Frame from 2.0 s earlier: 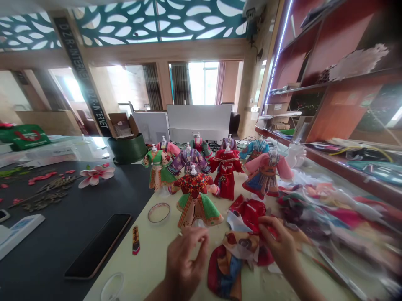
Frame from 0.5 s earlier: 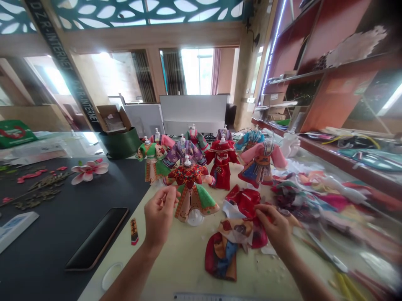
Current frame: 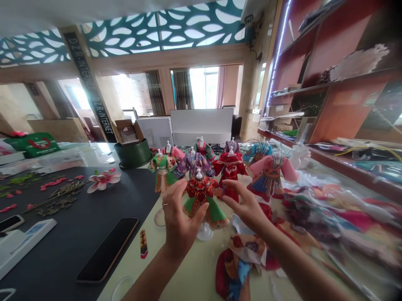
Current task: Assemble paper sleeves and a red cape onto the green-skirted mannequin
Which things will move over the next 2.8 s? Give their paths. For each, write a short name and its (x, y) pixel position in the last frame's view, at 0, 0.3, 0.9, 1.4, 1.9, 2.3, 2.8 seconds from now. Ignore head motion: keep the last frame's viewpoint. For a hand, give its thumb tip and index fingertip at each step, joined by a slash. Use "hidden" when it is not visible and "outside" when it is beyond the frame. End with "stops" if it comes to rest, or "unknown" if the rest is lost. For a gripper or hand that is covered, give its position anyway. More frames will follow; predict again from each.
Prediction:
green-skirted mannequin with red cape: (202, 199) (202, 202) (196, 212) (197, 219) (198, 221) (199, 221) (204, 214)
left hand: (203, 201)/(188, 183) (198, 183)/(194, 176) (195, 180)/(199, 180) (199, 184)/(205, 180) (200, 186)/(206, 183) (201, 187)/(205, 186) (205, 182)/(202, 183)
right hand: (224, 196)/(222, 184) (214, 193)/(211, 190) (200, 229)/(197, 223) (205, 195)/(202, 193) (206, 192)/(202, 195) (208, 193)/(203, 194) (236, 199)/(233, 199)

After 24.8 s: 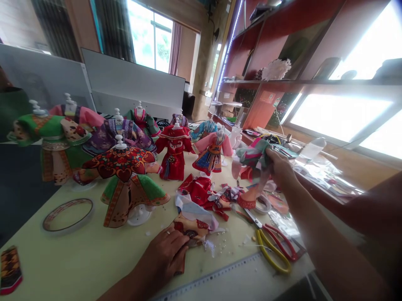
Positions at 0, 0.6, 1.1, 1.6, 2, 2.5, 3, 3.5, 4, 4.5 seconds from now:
green, pink and white costume pieces: (254, 163) (254, 166) (244, 187) (253, 211) stops
red sleeve strip: (247, 201) (241, 215) (241, 215) (241, 215) (241, 215) (237, 216) (169, 258) (149, 272) (125, 268) (107, 273)
tan, red and blue patterned piece: (188, 233) (188, 233) (188, 233) (188, 233) (188, 233) (188, 233) (188, 233) (188, 233) (188, 233) (169, 251)
left hand: (185, 244)/(191, 244) (184, 244)/(190, 244) (184, 244)/(191, 243) (185, 244)/(192, 241) (185, 244)/(191, 243) (185, 247)/(192, 247) (169, 229)/(179, 222) (144, 267)/(139, 268) (108, 277)/(109, 274) (72, 281)/(88, 256)
right hand: (265, 148)/(261, 154) (271, 146)/(264, 151) (249, 168)/(247, 167) (236, 183)/(236, 187) (241, 186)/(236, 182) (230, 203)/(232, 208) (184, 237)/(187, 239) (160, 257)/(160, 251) (151, 256)/(156, 259) (157, 270)/(157, 263)

